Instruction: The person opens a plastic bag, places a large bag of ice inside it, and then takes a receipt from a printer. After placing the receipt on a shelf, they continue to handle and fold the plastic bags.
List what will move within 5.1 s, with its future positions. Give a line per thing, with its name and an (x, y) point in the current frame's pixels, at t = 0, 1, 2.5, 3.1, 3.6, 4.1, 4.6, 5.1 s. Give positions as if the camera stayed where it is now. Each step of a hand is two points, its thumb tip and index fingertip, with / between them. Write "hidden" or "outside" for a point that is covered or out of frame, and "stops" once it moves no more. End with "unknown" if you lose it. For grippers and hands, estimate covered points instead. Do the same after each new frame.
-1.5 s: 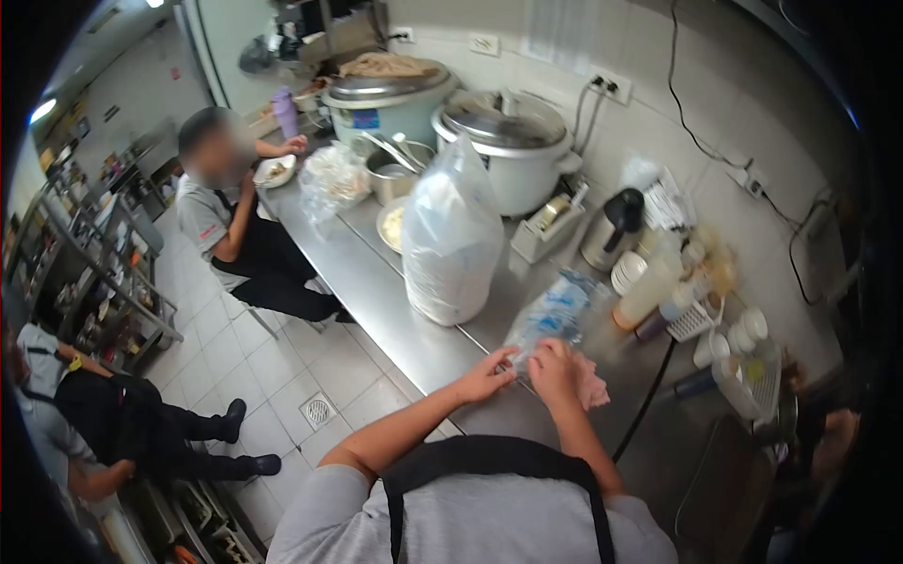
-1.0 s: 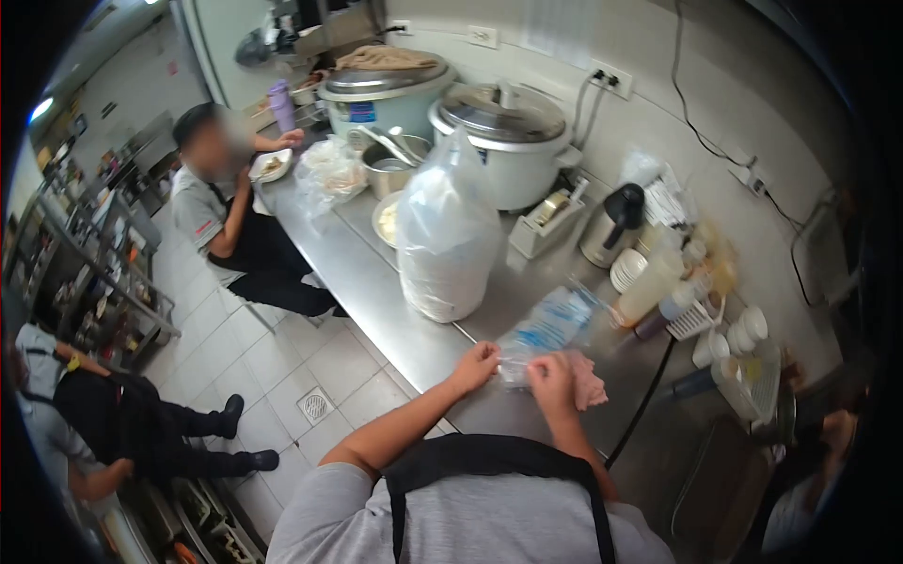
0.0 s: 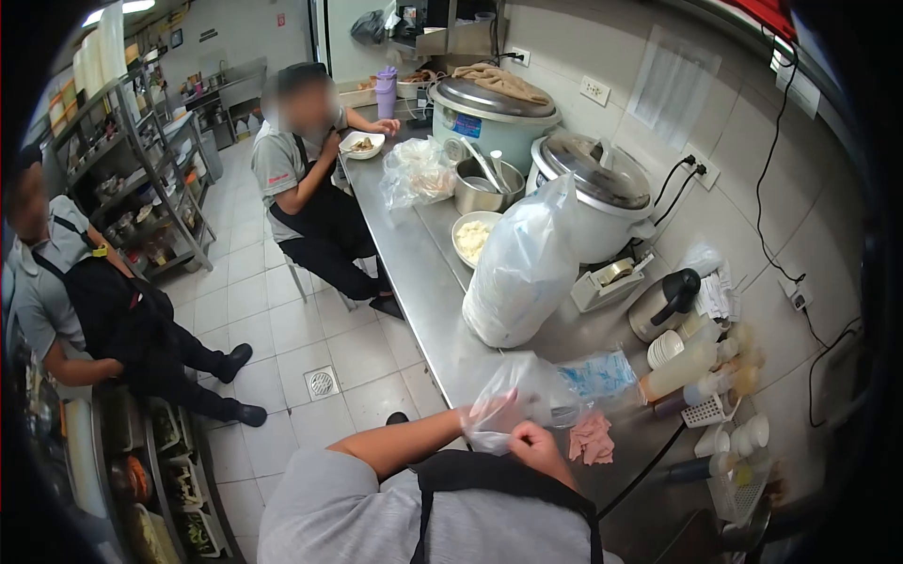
clear plastic bag: (511, 402) (410, 357) (487, 429) (494, 430) (511, 425) (521, 419) (558, 293) (541, 259)
left hand: (514, 412)/(532, 403) (462, 335)/(474, 311) (531, 437)/(540, 382) (491, 394)/(486, 394) (533, 414)/(535, 403) (495, 422)/(482, 430) (509, 204)/(552, 210) (494, 221)/(525, 217)
right hand: (510, 443)/(512, 442) (604, 448)/(611, 445) (527, 436)/(527, 431) (549, 431)/(547, 425) (546, 417)/(543, 408) (624, 394)/(611, 401) (604, 229)/(601, 233) (544, 215)/(537, 220)

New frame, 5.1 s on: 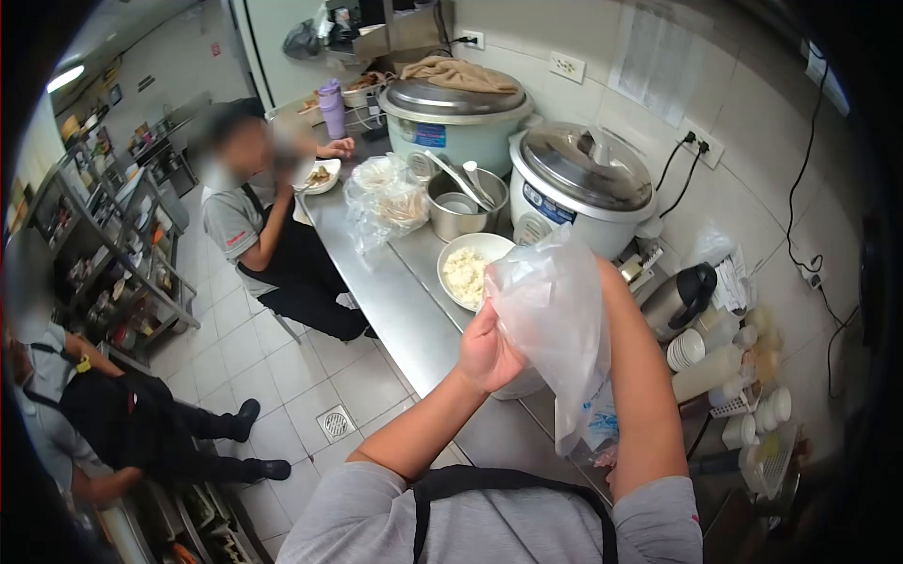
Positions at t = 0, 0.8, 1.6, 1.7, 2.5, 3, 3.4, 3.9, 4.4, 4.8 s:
clear plastic bag: (555, 321) (559, 342) (531, 346) (544, 351) (555, 341) (562, 358) (564, 334) (572, 340) (584, 346) (580, 337)
left hand: (493, 297)/(532, 282) (484, 303)/(498, 285) (495, 361)/(500, 340) (498, 352)/(500, 338) (490, 352)/(510, 352) (495, 352)/(511, 353) (478, 328)/(500, 329) (496, 316)/(520, 324) (501, 371)/(516, 369) (491, 353)/(502, 358)
right hand: (548, 257)/(539, 260) (559, 282)/(547, 284) (591, 321)/(580, 316) (585, 330)/(575, 327) (580, 380)/(566, 387) (575, 363)/(561, 359) (578, 331)/(565, 331) (589, 325)/(577, 326) (569, 406)/(548, 408) (604, 384)/(591, 379)

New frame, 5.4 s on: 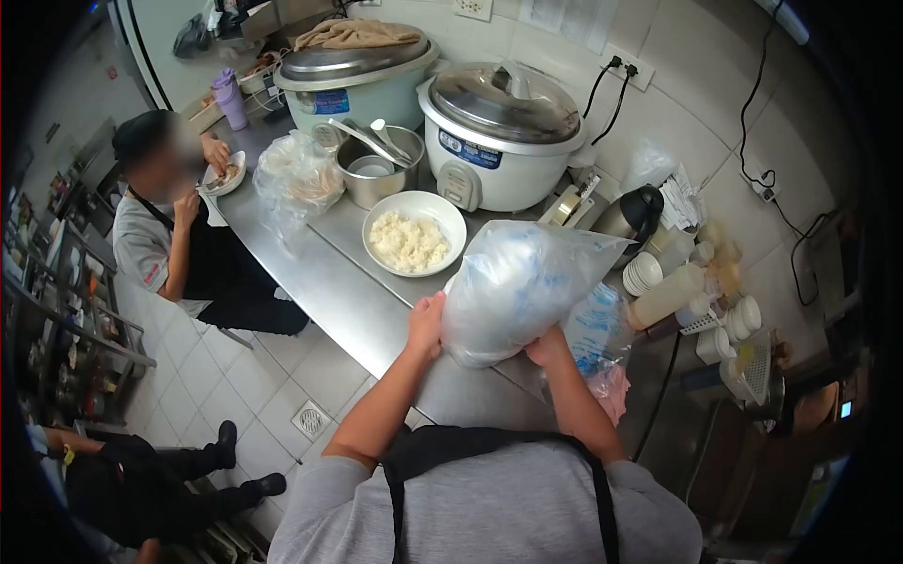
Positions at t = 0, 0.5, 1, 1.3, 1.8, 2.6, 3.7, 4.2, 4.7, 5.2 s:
large filled white plastic bag: (505, 296) (505, 296) (516, 320) (522, 326) (519, 329) (507, 310) stops
clear plastic bag: (525, 282) (522, 285) (527, 311) (523, 302) (521, 307) (517, 289) stops
white paper receipt: hidden hidden hidden hidden hidden hidden (807, 364) (715, 345) (741, 313) hidden
white paper receipt: hidden hidden hidden hidden hidden hidden (790, 328) (687, 260) (635, 218) (457, 284)
left hand: (439, 295)/(445, 300) (458, 293)/(458, 300) (451, 298)/(473, 305) (452, 310)/(469, 308) (449, 334)/(452, 324) (416, 390)/(420, 382) (784, 400)/(781, 377) (715, 304)/(718, 292) (686, 285)/(685, 266) (555, 365)/(560, 329)
right hand: (536, 308)/(526, 308) (549, 265)/(534, 272) (530, 293)/(519, 299) (525, 306)/(516, 302) (747, 327)/(755, 319) unknown

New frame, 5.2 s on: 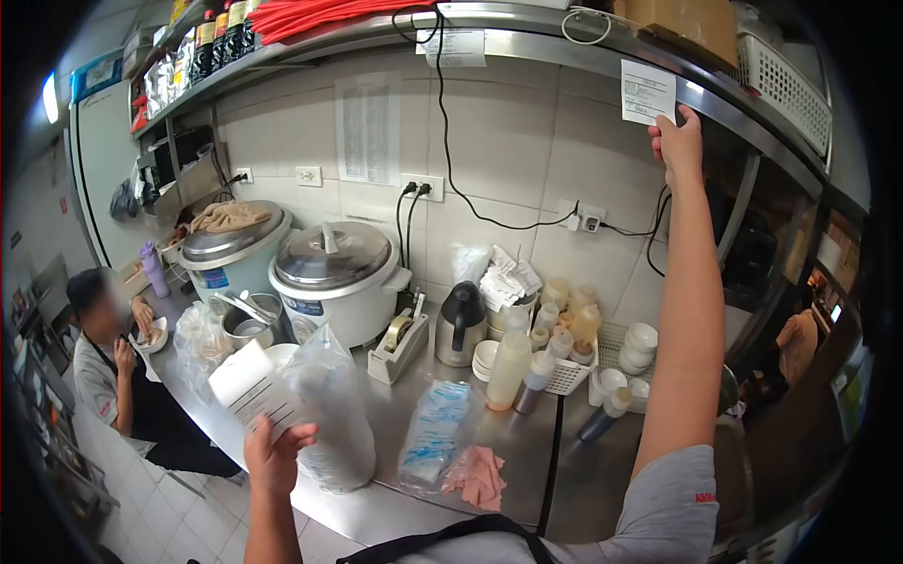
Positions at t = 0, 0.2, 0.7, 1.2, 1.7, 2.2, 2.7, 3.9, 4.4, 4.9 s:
large filled white plastic bag: (334, 416) (334, 416) (334, 416) (334, 416) (334, 416) (334, 416) (334, 416) (327, 442) (325, 424) (309, 421)
clear plastic bag: (329, 392) (329, 392) (329, 392) (329, 392) (329, 392) (329, 392) (329, 392) (327, 420) (324, 409) (313, 406)
white paper receipt: (648, 93) (644, 85) (630, 76) stops
white paper receipt: (257, 392) (229, 429) (191, 482) (221, 507) (161, 560) hidden hidden hidden hidden hidden
left hand: (260, 416)/(281, 402) (230, 452)/(248, 436) (191, 500)/(199, 484) (217, 526)/(239, 522) outside unknown
right hand: (659, 119)/(673, 109) (658, 108)/(676, 92) (613, 116)/(628, 97) (294, 529)/(269, 504) (155, 560)/(155, 557) unknown

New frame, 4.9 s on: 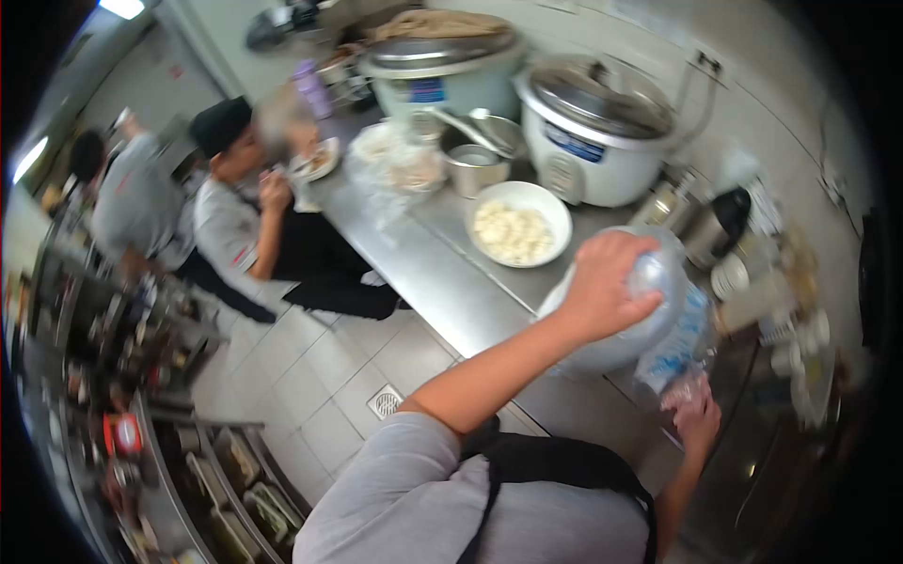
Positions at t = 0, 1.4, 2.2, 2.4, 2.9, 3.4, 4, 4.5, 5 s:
large filled white plastic bag: (614, 317) (645, 331) (687, 380) stops
blue-printed pack of plastic bags: (677, 343) (687, 341) (697, 371) (698, 378) (687, 384) (696, 349) (755, 419) stops
clear plastic bag: hidden hidden hidden hidden (657, 417) (580, 372) (615, 387) (651, 399) (586, 397)
left hand: (651, 295)/(649, 245) (655, 280)/(639, 242) (698, 380)/(708, 342) (678, 440)/(695, 409) (655, 408)/(664, 387) (526, 385)/(547, 362) (570, 403)/(583, 387) (633, 448)/(629, 439) (607, 418)/(624, 385)
right hand: (688, 403)/(704, 388) (667, 378)/(669, 377) (682, 418)/(685, 411) (683, 431)/(685, 421) (646, 432)/(669, 391) (678, 391)/(704, 347) (649, 429)/(664, 405) (701, 389)/(703, 376) (687, 430)/(667, 400)

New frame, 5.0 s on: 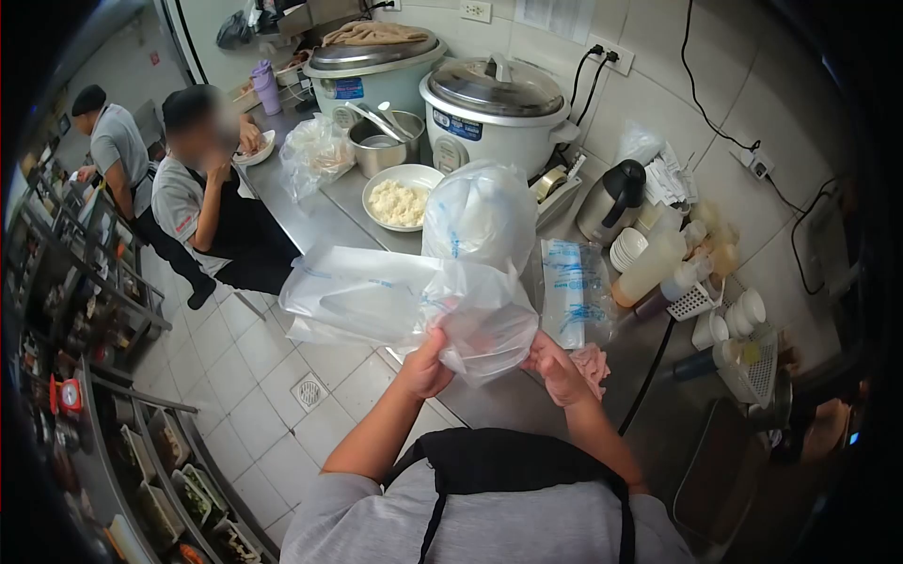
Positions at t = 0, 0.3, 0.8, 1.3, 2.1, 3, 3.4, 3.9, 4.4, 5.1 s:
clear plastic bag: (416, 307) (433, 315) (431, 325) (432, 346) (417, 366) (431, 386) (411, 251) (467, 187) (463, 228) (470, 235)
left hand: (435, 327)/(464, 307) (437, 334)/(463, 316) (389, 342)/(446, 310) (457, 337)/(497, 315) (461, 348)/(495, 331) (427, 360)/(457, 359) (420, 225)/(465, 215) (418, 209)/(435, 187) (425, 237)/(444, 231) (440, 238)/(447, 237)
right hand: (538, 355)/(519, 329) (522, 343)/(518, 345) (541, 326)/(534, 325) (524, 347)/(514, 340) (510, 356)/(501, 353) (561, 342)/(553, 361) (624, 195)/(593, 199) (523, 178)/(489, 189) (510, 206)/(491, 218) (505, 217)/(491, 222)

